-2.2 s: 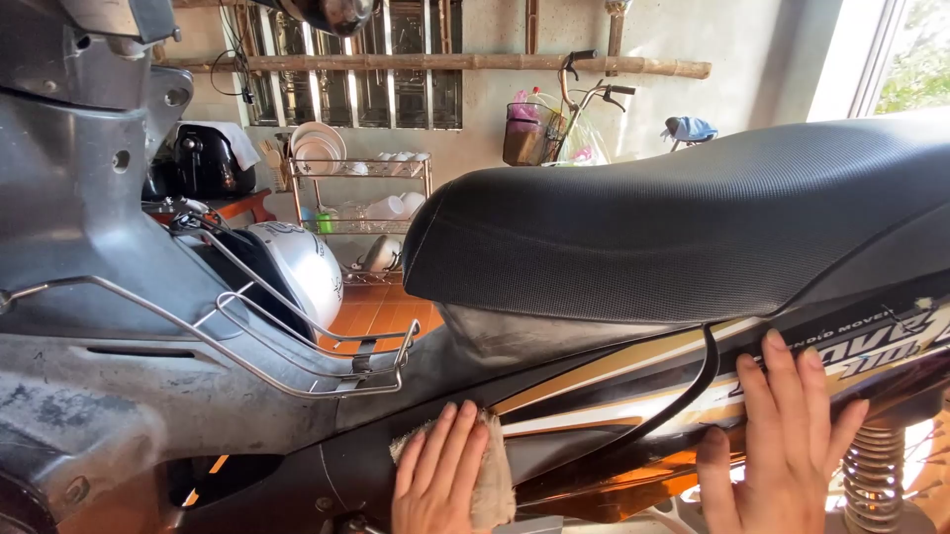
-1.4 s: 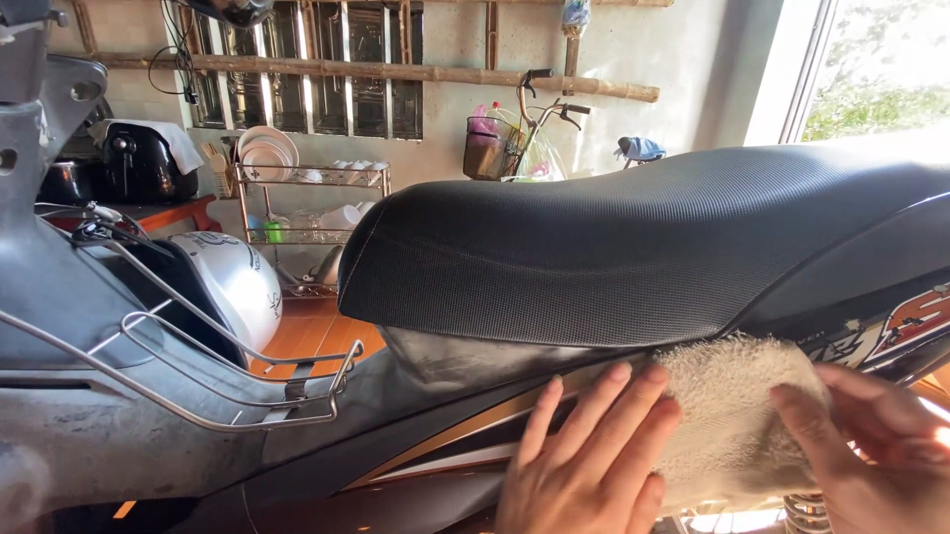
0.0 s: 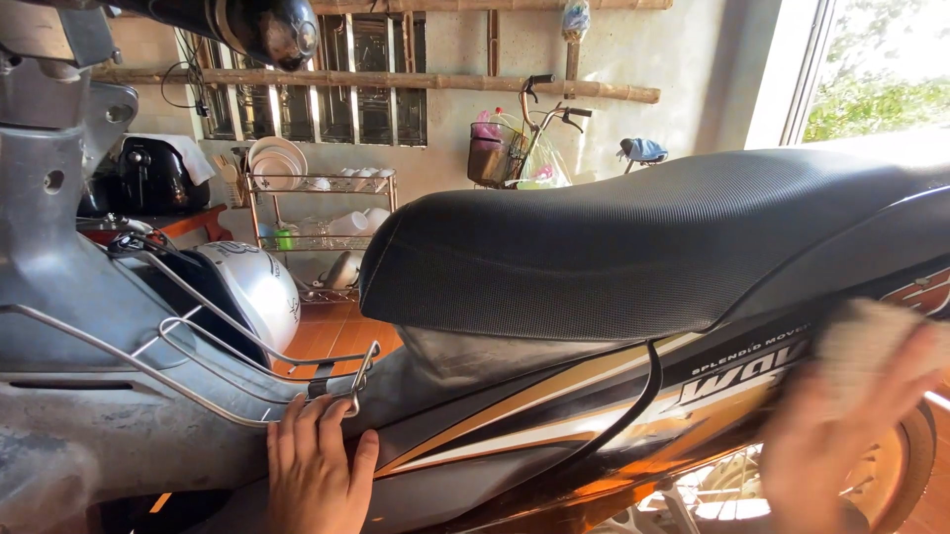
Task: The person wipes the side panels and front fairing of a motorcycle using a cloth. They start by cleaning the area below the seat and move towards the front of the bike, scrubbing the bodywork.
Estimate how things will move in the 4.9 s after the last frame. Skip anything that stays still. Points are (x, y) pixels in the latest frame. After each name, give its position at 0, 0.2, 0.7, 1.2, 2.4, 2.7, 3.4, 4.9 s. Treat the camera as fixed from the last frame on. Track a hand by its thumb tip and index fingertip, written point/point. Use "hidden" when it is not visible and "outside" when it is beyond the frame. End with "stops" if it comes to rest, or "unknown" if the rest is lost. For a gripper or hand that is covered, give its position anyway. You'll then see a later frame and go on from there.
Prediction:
beige cleaning cloth: (868, 353) (701, 423) (627, 452) (733, 417) (815, 363) (715, 418) (781, 401) (742, 405)
left hand: (371, 441)/(348, 407) (370, 440)/(349, 408) (365, 441)/(350, 410) (363, 443)/(354, 409) (360, 447)/(351, 407) (355, 450)/(351, 408) (368, 451)/(350, 409) (414, 480)/(352, 411)
right hand: (819, 373)/(926, 336) (627, 469)/(633, 401) (586, 483)/(561, 435) (669, 478)/(678, 402) (728, 383)/(772, 324) (633, 468)/(646, 393) (701, 434)/(730, 366) (655, 443)/(679, 374)

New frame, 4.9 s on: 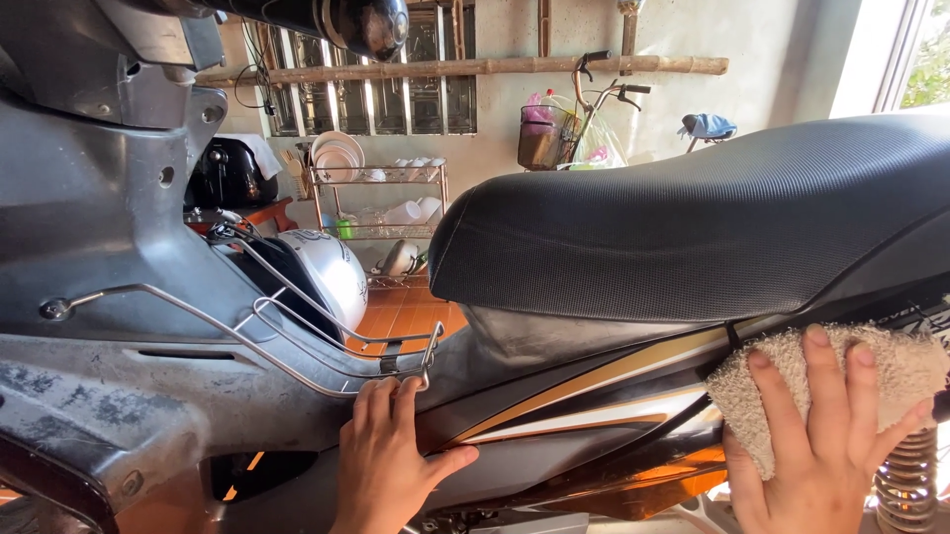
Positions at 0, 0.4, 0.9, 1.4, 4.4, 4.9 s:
beige cleaning cloth: (828, 389) (827, 389) (730, 442) (690, 450) outside (755, 399)
right hand: (727, 426)/(755, 355) (728, 429)/(758, 358) (707, 474)/(679, 413) (619, 503)/(628, 421) outside (684, 447)/(700, 360)

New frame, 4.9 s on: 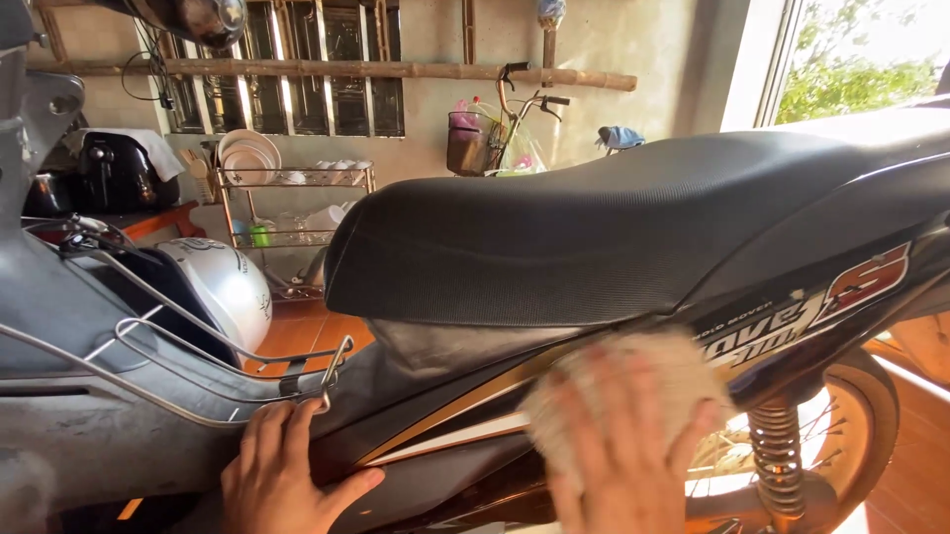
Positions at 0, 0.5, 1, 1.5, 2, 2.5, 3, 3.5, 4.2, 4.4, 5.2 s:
beige cleaning cloth: (626, 400) (522, 462) (539, 470) (545, 413) (519, 423) (528, 423) (568, 403) (564, 409) (328, 468) (389, 436) (349, 436)
left hand: (380, 475)/(317, 402) (375, 473)/(321, 402) (439, 475)/(484, 438) (482, 392)/(470, 376) (489, 385)/(461, 354) (486, 387)/(466, 351) (525, 381)/(486, 345) (610, 449)/(601, 380) (381, 461)/(348, 422) (449, 460)/(423, 391) (326, 400)/(347, 383)
right hand: (568, 452)/(579, 367) (482, 526)/(469, 453) (538, 506)/(536, 416) (627, 385)/(629, 382) (560, 431)/(579, 397) (587, 427)/(575, 393) (615, 358)/(644, 342) (658, 355)/(664, 345) (624, 396)/(653, 358) (613, 408)/(633, 354) (614, 413)/(637, 356)

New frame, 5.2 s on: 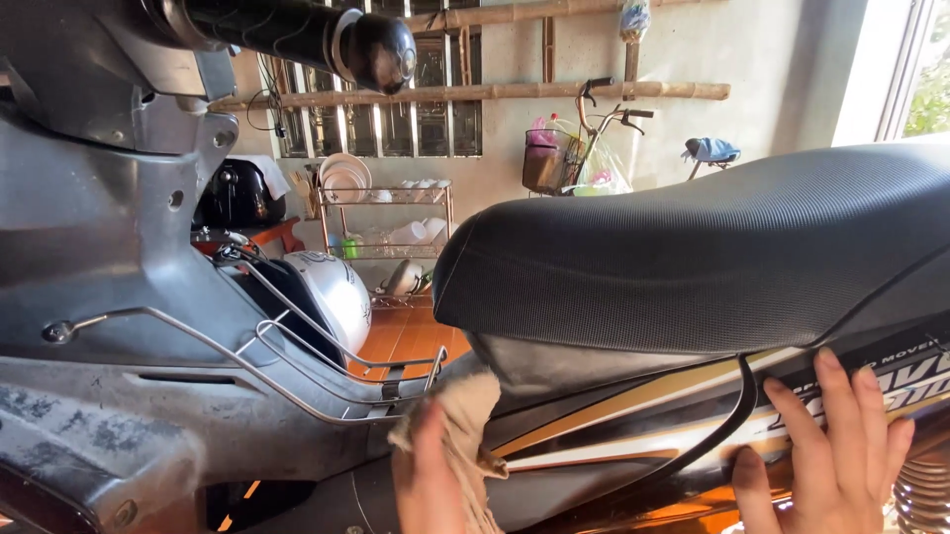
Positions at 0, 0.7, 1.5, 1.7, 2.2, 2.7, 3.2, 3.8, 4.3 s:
beige cleaning cloth: (453, 442) (496, 437) (526, 453) (565, 473) (612, 486) (473, 451) (438, 472) (435, 486) (419, 505)
left hand: (434, 405)/(449, 389) (486, 397)/(518, 380) (502, 396)/(530, 364) (532, 420)/(588, 377) (570, 520)/(603, 477) (451, 393)/(467, 401) (489, 483)/(455, 420) (457, 448)/(451, 433) (445, 463)/(440, 453)
right hand: (743, 448)/(770, 388) (645, 491)/(647, 438) (648, 517)/(653, 514) (616, 503)/(619, 441) (647, 455)/(613, 400) (679, 452)/(701, 396) (728, 456)/(767, 388) (717, 455)/(758, 392) (720, 458)/(755, 388)

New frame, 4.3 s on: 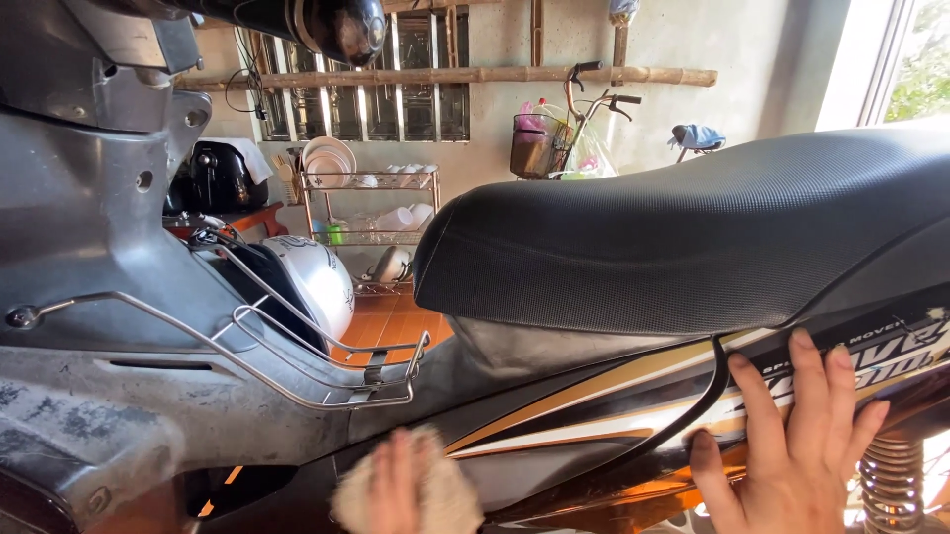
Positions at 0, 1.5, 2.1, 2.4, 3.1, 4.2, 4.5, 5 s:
beige cleaning cloth: (407, 487) (511, 469) (465, 465) (350, 488) (392, 472) (384, 362) (411, 374) (456, 378)
left hand: (432, 445)/(427, 436) (542, 493)/(566, 448) (499, 476)/(498, 419) (388, 475)/(356, 434) (448, 482)/(418, 423) (336, 346)/(361, 327) (362, 361)/(379, 349) (445, 369)/(420, 310)
right hand: (700, 434)/(735, 367) (724, 440)/(739, 367) (697, 434)/(742, 363) (679, 435)/(727, 361) stops

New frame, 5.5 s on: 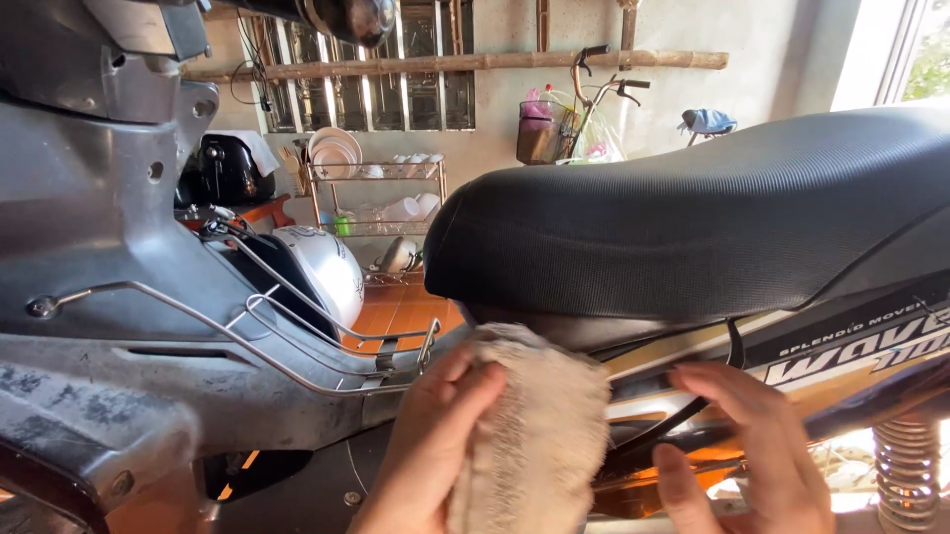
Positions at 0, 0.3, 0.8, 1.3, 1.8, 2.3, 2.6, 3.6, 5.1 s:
beige cleaning cloth: (527, 430) (573, 452) (611, 481) (597, 496) (608, 499) (573, 503) (571, 515) (613, 449) (485, 438)
left hand: (504, 372)/(510, 357) (540, 407)/(536, 357) (577, 494)/(572, 447) (556, 455)/(555, 454) (577, 507)/(564, 482) (554, 484)/(545, 466) (549, 491)/(547, 479) unknown
right hand: (669, 442)/(687, 377) (618, 457)/(625, 398) (627, 463)/(627, 424) (632, 466)/(642, 448) (624, 463)/(636, 455) (614, 525)/(606, 496) outside (652, 426)/(687, 357) (742, 411)/(774, 346)

